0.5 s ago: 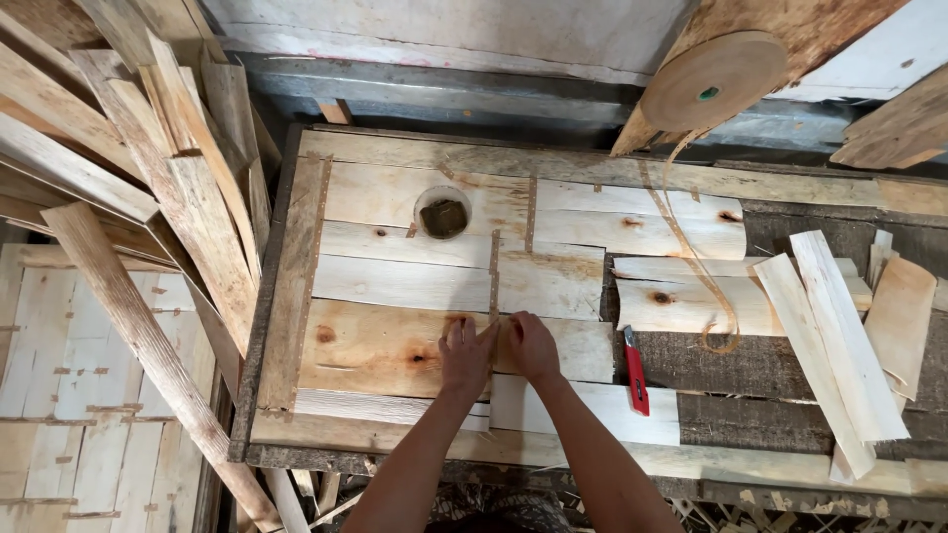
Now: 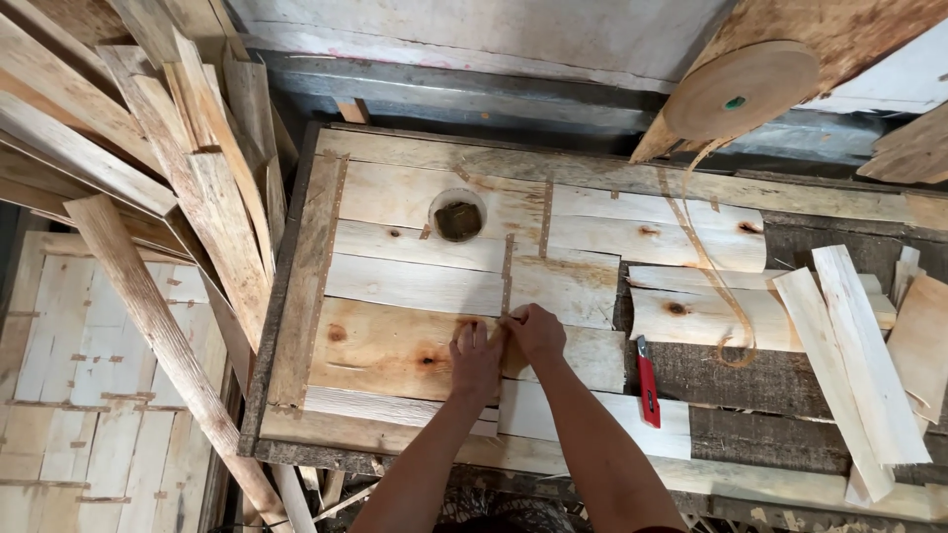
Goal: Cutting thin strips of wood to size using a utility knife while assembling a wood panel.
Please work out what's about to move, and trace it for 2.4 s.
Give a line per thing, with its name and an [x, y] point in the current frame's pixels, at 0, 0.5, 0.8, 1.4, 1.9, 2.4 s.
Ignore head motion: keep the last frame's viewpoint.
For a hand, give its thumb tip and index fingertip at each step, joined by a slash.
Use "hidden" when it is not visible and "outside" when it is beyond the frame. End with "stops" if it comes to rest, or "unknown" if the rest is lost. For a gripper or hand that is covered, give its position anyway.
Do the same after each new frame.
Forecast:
left hand: [493, 366]/[499, 326] [492, 369]/[500, 331] [486, 365]/[496, 322] [485, 355]/[488, 324] stops
right hand: [502, 320]/[523, 322] [505, 310]/[517, 321] [514, 317]/[522, 319] [499, 321]/[522, 323] [500, 336]/[518, 318] [498, 354]/[513, 319]

